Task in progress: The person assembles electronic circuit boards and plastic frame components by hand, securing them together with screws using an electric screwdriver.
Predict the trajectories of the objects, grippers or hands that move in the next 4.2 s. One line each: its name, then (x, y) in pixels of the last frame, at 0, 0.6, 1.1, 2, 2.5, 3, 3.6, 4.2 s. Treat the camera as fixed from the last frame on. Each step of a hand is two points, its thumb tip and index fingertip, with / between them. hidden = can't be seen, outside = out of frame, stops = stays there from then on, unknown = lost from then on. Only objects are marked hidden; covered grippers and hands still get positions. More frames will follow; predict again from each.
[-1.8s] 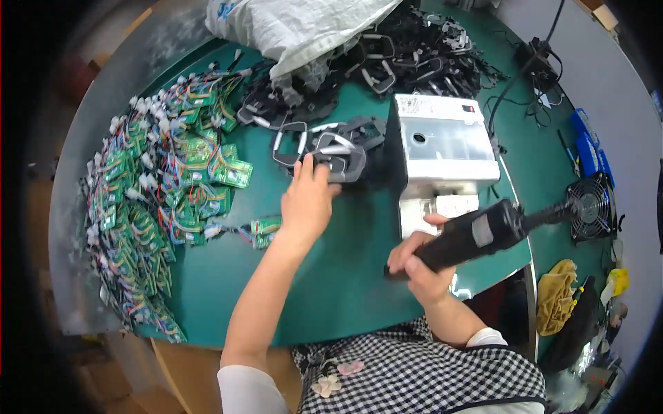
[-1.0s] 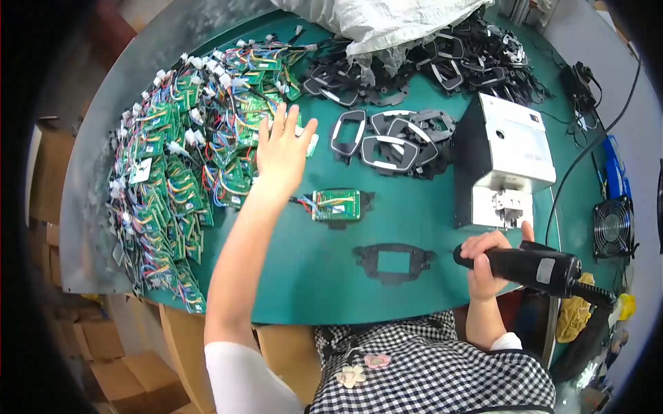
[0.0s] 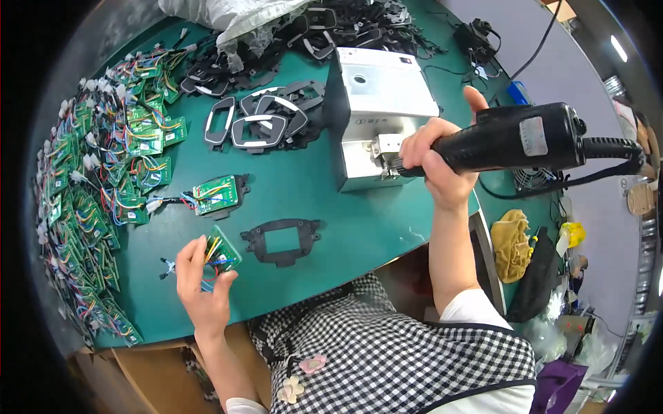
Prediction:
black electric screwdriver: (497, 141) (404, 159) (373, 164) (405, 172) (457, 176) (457, 165) (334, 131) (327, 124)
black plastic frame: (282, 240) (305, 232) (298, 230) (312, 222) (320, 222) (323, 231) (323, 245) (324, 245)
green circuit board with wires: (220, 252) (292, 237) (295, 235) (301, 230) (307, 230) (312, 232) (321, 237) (322, 236)
left hand: (235, 273)/(206, 241) (284, 257)/(281, 225) (286, 257)/(282, 223) (292, 259)/(285, 225) (298, 259)/(292, 225) (294, 259)/(289, 238) (301, 262)/(299, 242) (302, 262)/(299, 242)
right hand: (423, 150)/(464, 84) (328, 184)/(390, 113) (301, 208)/(310, 152) (329, 204)/(374, 132) (366, 195)/(402, 147) (396, 176)/(445, 107) (277, 194)/(308, 111) (274, 184)/(296, 112)

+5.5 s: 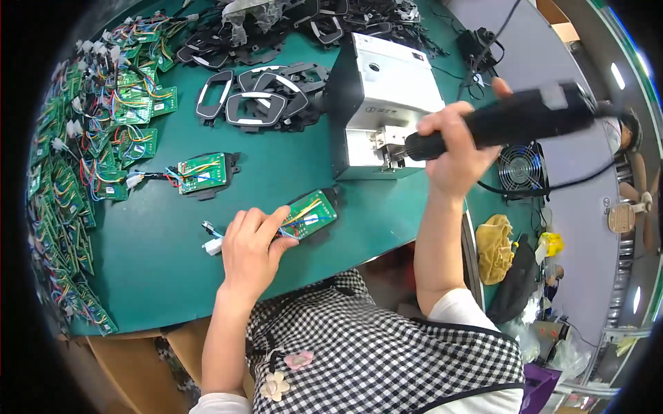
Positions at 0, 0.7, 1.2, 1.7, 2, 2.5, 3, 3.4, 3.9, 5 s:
black electric screwdriver: (506, 120) (397, 213) (392, 201) (226, 98) (311, 90) (336, 182) (516, 158) (497, 117) (431, 153) (411, 188)
black plastic frame: (324, 207) (323, 201) (313, 204) (221, 169) (229, 183) stops
green circuit board with wires: (309, 214) (311, 208) (300, 212) (209, 159) (216, 186) stops
black plastic frame: (255, 109) (255, 109) (255, 109) (260, 152) (265, 180) (276, 226) (271, 226) (271, 226) (288, 217) (282, 211)
green circuit board with wires: (133, 110) (133, 110) (133, 110) (133, 110) (139, 115) (87, 134) (204, 259) (214, 252) (277, 226) (274, 220)
left hand: (290, 241)/(283, 215) (296, 225)/(293, 220) (275, 225)/(279, 223) (175, 169)/(178, 145) (133, 133)/(139, 98) (76, 142)/(75, 140) (209, 272)/(188, 246) (226, 275)/(196, 247) (282, 252)/(261, 220) (287, 243)/(283, 230)
right hand: (443, 115)/(488, 80) (310, 226)/(372, 147) (315, 228)/(351, 144) (253, 127)/(251, 86) (261, 142)/(279, 101) (315, 232)/(322, 200) (477, 145)/(520, 114) (457, 135)/(481, 69) (389, 159)/(433, 97) (406, 199)/(429, 119)

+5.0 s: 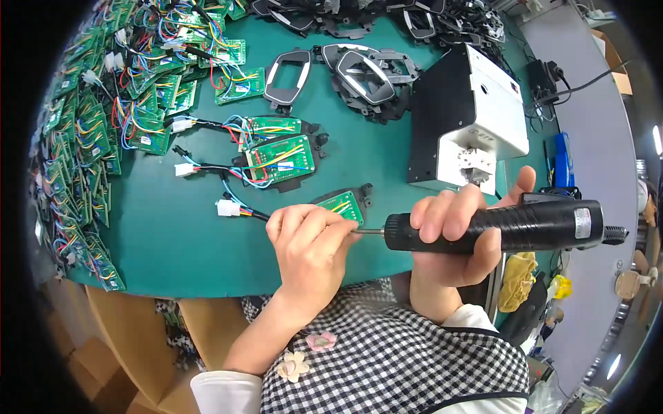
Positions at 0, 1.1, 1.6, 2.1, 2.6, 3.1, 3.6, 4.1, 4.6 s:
black electric screwdriver: (502, 227) (525, 235) (476, 195) (545, 219) (556, 216) (493, 200) (579, 213) (510, 213) (380, 124)
black plastic frame: (351, 204) (350, 209) (348, 210) (354, 212) (369, 208) (371, 212) (367, 205) (362, 215) (365, 212)
green circuit board with wires: (340, 210) (335, 215) (337, 217) (340, 216) (354, 210) (357, 215) (352, 208) (354, 212) (354, 229)
left hand: (347, 236)/(349, 224) (334, 249)/(316, 203) (326, 246)/(317, 207) (330, 245)/(323, 208) (337, 237)/(337, 203) (338, 241)/(340, 207) (335, 237)/(341, 213) (344, 237)/(343, 222) (349, 242)/(345, 224)
right hand: (507, 242)/(526, 164) (524, 237)/(540, 170) (407, 187)/(469, 129) (502, 211)/(555, 160) (525, 205)/(559, 164) (416, 220)/(455, 152) (558, 190)/(590, 170) (453, 213)/(513, 140) (307, 196)/(325, 128)

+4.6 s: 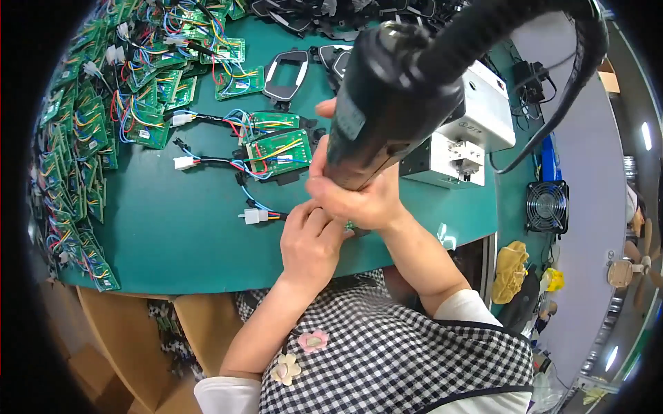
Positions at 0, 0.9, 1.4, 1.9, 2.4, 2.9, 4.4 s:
black electric screwdriver: (378, 114) (564, 172) (481, 250) (421, 202) (331, 40) outside (552, 145)
black plastic frame: (364, 208) (374, 205) (370, 195) (336, 175) (294, 151) (299, 142) (299, 142)
green circuit board with wires: (350, 221) (359, 208) (357, 201) (319, 178) (273, 151) (282, 138) (282, 138)
green circuit board with wires: (239, 83) (239, 83) (239, 83) (239, 83) (239, 83) (244, 79) (266, 224)
left hand: (345, 234)/(342, 216) (331, 224)/(333, 207) (338, 212)/(340, 206) (334, 214)/(329, 221) (238, 167)/(244, 151) (237, 97)/(236, 76) (261, 250)/(249, 216)
right hand: (309, 182)/(325, 118) (536, 151)/(564, 132) (424, 252)/(488, 178) (336, 237)/(347, 168) (355, 88)/(374, 25) (351, 28)/outside (515, 135)/(543, 102)

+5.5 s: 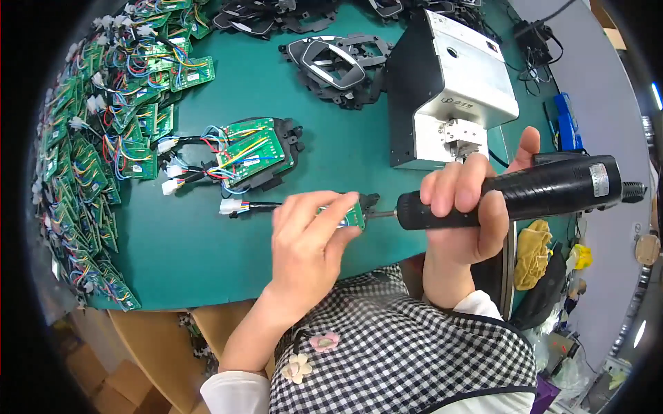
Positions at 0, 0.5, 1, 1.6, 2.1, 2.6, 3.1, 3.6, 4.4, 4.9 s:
black electric screwdriver: (513, 194) (516, 227) (508, 217) (499, 216) (517, 201) (473, 141) (587, 177) (524, 220) (584, 191) (538, 199)
green circuit board with wires: (344, 214) (338, 213) (338, 213) (338, 213) (337, 216) (340, 215) (350, 213) (354, 208) (352, 208) (358, 205)
left hand: (349, 231)/(350, 202) (352, 247)/(356, 238) (348, 246)/(352, 238) (346, 246)/(348, 239) (325, 243)/(320, 194) (325, 241)/(323, 199) (337, 241)/(331, 210) (334, 236)/(333, 201) (335, 236)/(334, 210) (343, 231)/(342, 211)
right hand: (502, 204)/(528, 126) (512, 236)/(533, 153) (501, 226)/(516, 148) (495, 221)/(510, 150) (502, 197)/(526, 137) (373, 177)/(411, 106) (555, 146)/(597, 126) (466, 211)/(527, 149) (542, 161)/(588, 130) (477, 182)/(540, 119)

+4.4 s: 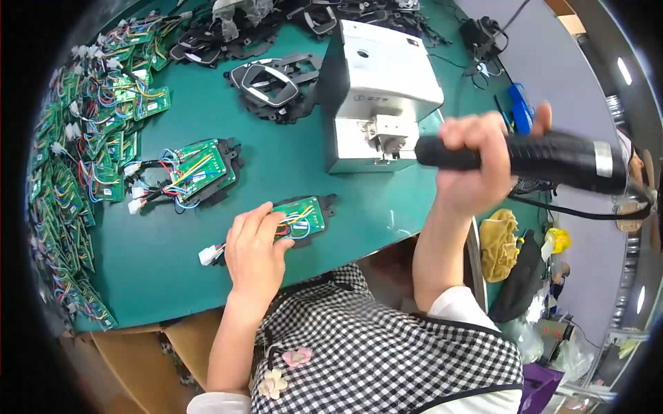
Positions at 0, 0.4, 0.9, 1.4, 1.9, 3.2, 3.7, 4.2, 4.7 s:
black electric screwdriver: (523, 157) (460, 171) (304, 122) (511, 121) (401, 210) (418, 169) (433, 175) (442, 212) (442, 208)
black plastic frame: (315, 214) (312, 213) (299, 237) (317, 212) (309, 205) (229, 200) stops
green circuit board with wires: (299, 218) (299, 217) (290, 231) (301, 216) (296, 214) (220, 207) stops
black plastic frame: (268, 84) (268, 84) (268, 84) (268, 84) (268, 84) (271, 83) (305, 162) (281, 232) (281, 232)
green circuit board with wires: (152, 102) (152, 102) (152, 102) (152, 102) (152, 102) (152, 102) (152, 102) (154, 109) (169, 139)
left hand: (285, 246)/(280, 220) (292, 241)/(287, 220) (295, 243)/(289, 220) (286, 233)/(281, 216) (289, 219)/(284, 211) (243, 103)/(225, 95) (298, 189)/(291, 187) (151, 121)/(156, 88) (179, 198)/(143, 121)
right hand: (462, 134)/(521, 98) (381, 163)/(456, 94) (245, 192)/(253, 117) (455, 108)/(508, 75) (318, 224)/(391, 128) (350, 195)/(378, 130) (378, 186)/(408, 128) (387, 216)/(432, 158) (395, 212)/(426, 161)

